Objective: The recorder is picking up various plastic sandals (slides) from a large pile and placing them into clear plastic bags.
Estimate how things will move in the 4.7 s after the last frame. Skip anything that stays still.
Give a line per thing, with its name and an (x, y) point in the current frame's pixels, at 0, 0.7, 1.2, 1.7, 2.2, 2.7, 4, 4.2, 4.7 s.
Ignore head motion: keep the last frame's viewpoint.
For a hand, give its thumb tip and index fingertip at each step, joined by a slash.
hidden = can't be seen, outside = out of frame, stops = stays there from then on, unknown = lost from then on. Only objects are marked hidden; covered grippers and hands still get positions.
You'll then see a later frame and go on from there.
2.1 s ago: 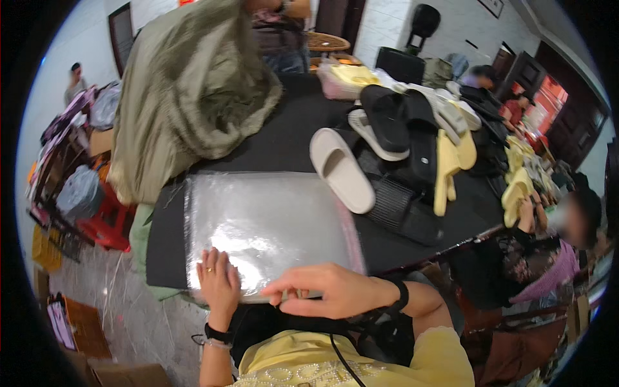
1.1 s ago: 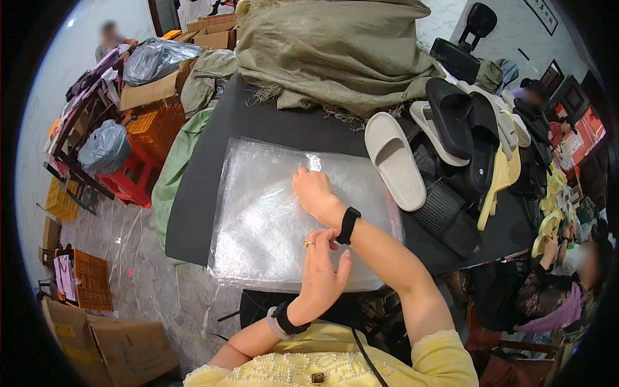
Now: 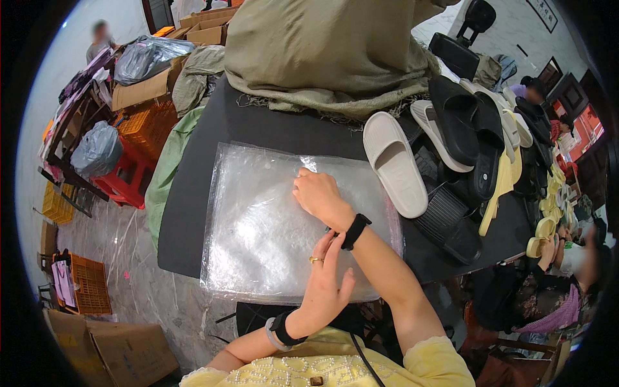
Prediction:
pair of light grey slides: (395, 164) (387, 152) (418, 138) (482, 84) (488, 91) (472, 107) stops
pair of yellow slides: (502, 188) (502, 188) (502, 188) (502, 188) (502, 188) (511, 211) (504, 190) stops
pair of yellow ribbed slides: hidden hidden hidden hidden hidden hidden (366, 170) (364, 171) (362, 120)
clear plastic bag: hidden hidden hidden hidden hidden hidden (375, 183) (377, 181) (383, 114)
left hand: (347, 271)/(341, 233) (237, 261)/(216, 238) (252, 256)/(231, 232) stops
right hand: (296, 191)/(301, 189) (386, 190)/(404, 152) (420, 187)/(440, 147) (485, 123)/(506, 104) (487, 116)/(501, 117) (504, 197)/(534, 186) (436, 228)/(438, 183) (407, 203)/(401, 180) (461, 143)/(458, 118)

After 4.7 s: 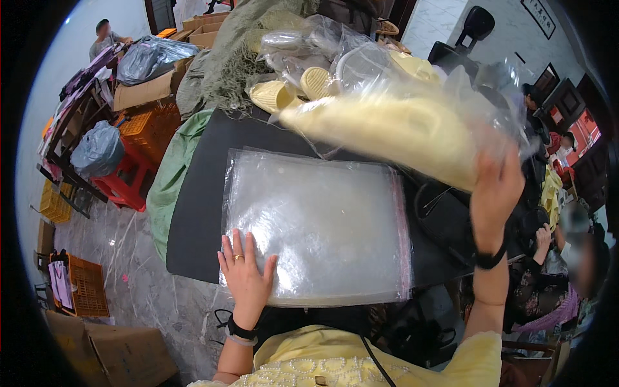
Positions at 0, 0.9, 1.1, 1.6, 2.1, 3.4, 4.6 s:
pair of yellow ribbed slides: (387, 131) (313, 223) (310, 219) (297, 220) (297, 220) (294, 217) (380, 203)
clear plastic bag: (406, 126) (321, 226) (319, 225) (314, 229) (319, 227) (316, 225) (299, 223)
left hand: (269, 257)/(248, 235) (265, 285)/(259, 290) (253, 276)/(251, 279) (234, 261)/(212, 238) (268, 270)/(231, 239) (279, 273)/(235, 241) (291, 272)/(261, 239)
right hand: (473, 153)/(471, 131) (395, 196)/(395, 210) (408, 173)/(403, 179) (423, 193)/(404, 205) (421, 197)/(411, 210) (301, 233)/(298, 212) (404, 223)/(397, 201)

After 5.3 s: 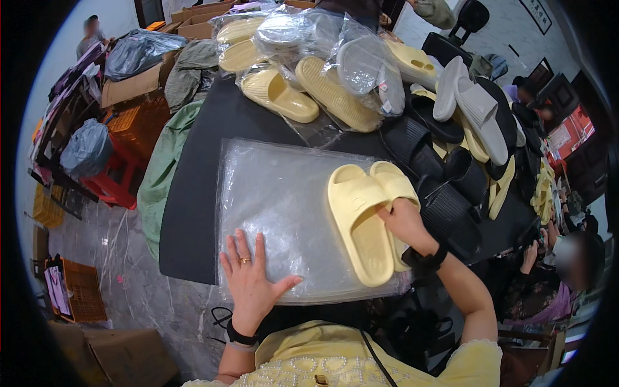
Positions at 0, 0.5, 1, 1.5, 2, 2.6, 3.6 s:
pair of yellow ribbed slides: (372, 219) (288, 209) (352, 224) (369, 237) (505, 114) (483, 118) (483, 118)
pair of light grey ribbed slides: (369, 73) (369, 73) (369, 73) (369, 73) (369, 73) (369, 73) (378, 209)
clear plastic bag: (368, 68) (368, 68) (368, 68) (368, 68) (368, 68) (368, 68) (352, 198)
right hand: (376, 210)/(387, 215) (297, 208)/(303, 206) (359, 232)/(366, 227) (378, 247)/(381, 239) (510, 109)/(513, 110) (387, 128)/(394, 97) (379, 106)/(365, 90)

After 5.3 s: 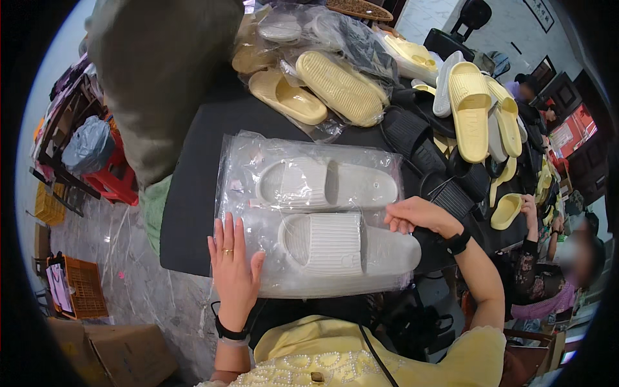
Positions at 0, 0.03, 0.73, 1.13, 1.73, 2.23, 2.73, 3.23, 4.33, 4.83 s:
pair of light grey ribbed slides: (337, 215) (337, 215) (337, 215) (337, 215) (368, 223) (527, 198) (351, 215) (358, 210) (360, 207) (273, 217)
clear plastic bag: (311, 213) (311, 213) (316, 213) (319, 213) (327, 210) (314, 211) (303, 212) stops
right hand: (391, 201)/(391, 222) (387, 208)/(387, 225) (406, 188)/(394, 186) (362, 242)/(346, 201) (368, 220)/(365, 211) (534, 194)/(527, 183) (357, 210)/(355, 200) (364, 206)/(356, 187) (372, 202)/(365, 188) (283, 215)/(280, 210)

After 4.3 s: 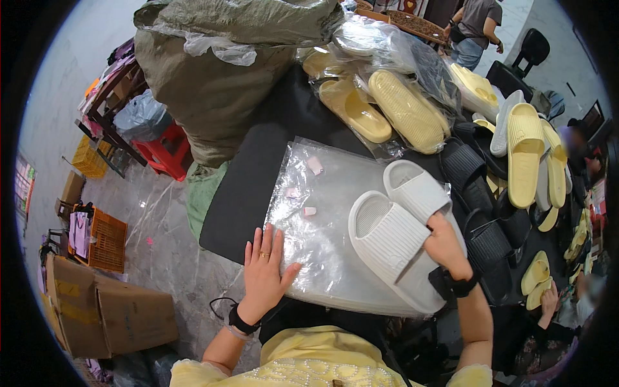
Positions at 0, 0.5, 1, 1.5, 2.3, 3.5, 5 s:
pair of light grey ribbed slides: (406, 232) (325, 225) (377, 251) (411, 224) (462, 239) (540, 267) (540, 267)
left hand: (298, 265)/(278, 232) (301, 271)/(286, 240) (295, 267)/(275, 233) (308, 261)/(297, 226) (327, 259)/(312, 228) (343, 259)/(327, 231) (256, 141)/(273, 128)
right hand: (417, 229)/(414, 214) (332, 224)/(330, 220) (389, 257)/(386, 247) (414, 230)/(417, 210) (477, 257)/(482, 247) (403, 288)/(368, 255) (366, 206)/(348, 211)

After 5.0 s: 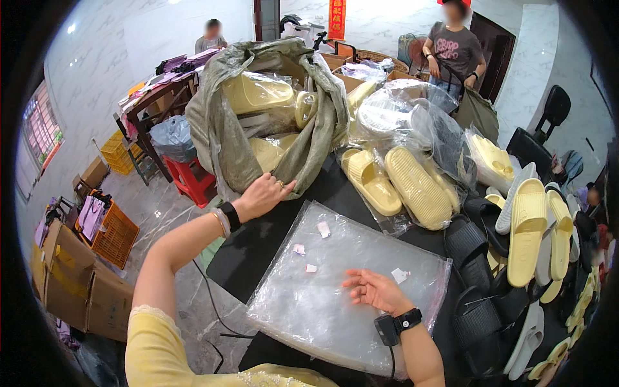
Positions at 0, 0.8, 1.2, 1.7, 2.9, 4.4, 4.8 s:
large green woven sack: (268, 121) (267, 121) (264, 124) (260, 120) (257, 129) stops
pair of yellow ribbed slides: (271, 151) (271, 151) (271, 151) (271, 151) (230, 145) (359, 284) (365, 292)
clear plastic bag: (273, 149) (273, 149) (273, 149) (273, 149) (235, 148) (362, 287) (365, 296)
left hand: (277, 194)/(295, 186) (236, 139)/(230, 129) (224, 190)/(222, 184) (209, 181)/(205, 169) (237, 143)/(240, 148) (279, 282)/(280, 267) (271, 285)/(276, 268)
right hand: (364, 272)/(348, 273) (365, 272)/(349, 273) (365, 272)/(349, 273) (365, 272)/(349, 273) (367, 271)/(351, 272) (431, 276)/(422, 275) (443, 276)/(449, 273)

